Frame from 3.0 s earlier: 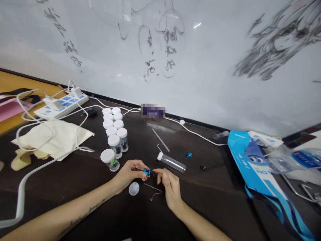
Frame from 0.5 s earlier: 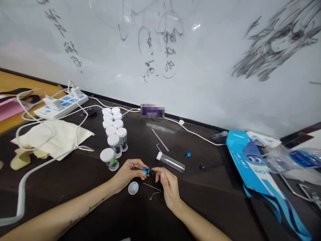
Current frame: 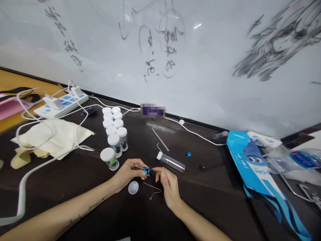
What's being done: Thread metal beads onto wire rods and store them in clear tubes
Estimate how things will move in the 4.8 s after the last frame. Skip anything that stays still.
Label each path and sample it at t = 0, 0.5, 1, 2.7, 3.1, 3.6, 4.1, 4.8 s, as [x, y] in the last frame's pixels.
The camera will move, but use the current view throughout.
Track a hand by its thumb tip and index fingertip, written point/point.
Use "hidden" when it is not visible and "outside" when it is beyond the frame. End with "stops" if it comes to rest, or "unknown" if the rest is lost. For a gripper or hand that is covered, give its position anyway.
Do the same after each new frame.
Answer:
clear tube with white cap: [171, 162] [171, 162] [171, 162] [171, 162] [171, 162] [171, 162] [171, 162] [160, 156]
right hand: [163, 172]/[153, 170] [162, 172]/[152, 171] [162, 172]/[153, 170] [161, 172]/[152, 172] [164, 196]/[158, 194] unknown

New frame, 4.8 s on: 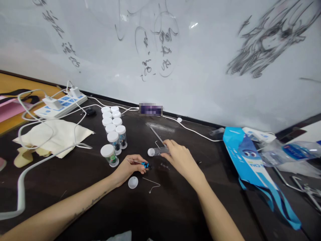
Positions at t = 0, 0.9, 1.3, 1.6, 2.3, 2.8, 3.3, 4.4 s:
clear tube with white cap: [159, 152] [150, 146] stops
right hand: [164, 155]/[163, 146] [155, 157]/[158, 140] [157, 164]/[153, 157] [153, 171]/[150, 164] [156, 169]/[150, 163] stops

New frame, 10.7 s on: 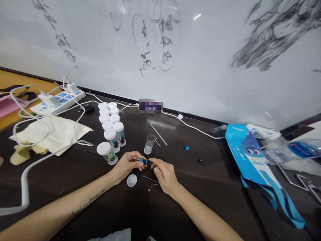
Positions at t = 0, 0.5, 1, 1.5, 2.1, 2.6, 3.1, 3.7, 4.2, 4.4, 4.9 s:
thin translucent stick: [159, 135] [159, 135] [159, 135] [159, 135] [159, 135] [159, 135] [159, 135] [159, 135] [159, 135] [161, 132] [168, 125]
right hand: [156, 168]/[149, 160] [156, 168]/[150, 160] [156, 168]/[150, 159] [156, 168]/[150, 160] [155, 169]/[149, 160] [155, 169]/[149, 161] [155, 169]/[149, 161] [155, 169]/[149, 161] [167, 153]/[164, 149] [163, 152]/[169, 141] [164, 152]/[161, 148]

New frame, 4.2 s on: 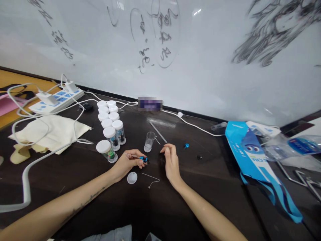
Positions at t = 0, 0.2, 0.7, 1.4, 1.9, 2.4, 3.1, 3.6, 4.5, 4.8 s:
thin translucent stick: [159, 132] [161, 130] [168, 122] stops
right hand: [167, 150]/[163, 147] [162, 150]/[169, 139] [163, 149]/[161, 145] [158, 159]/[149, 157] [157, 162]/[148, 158] stops

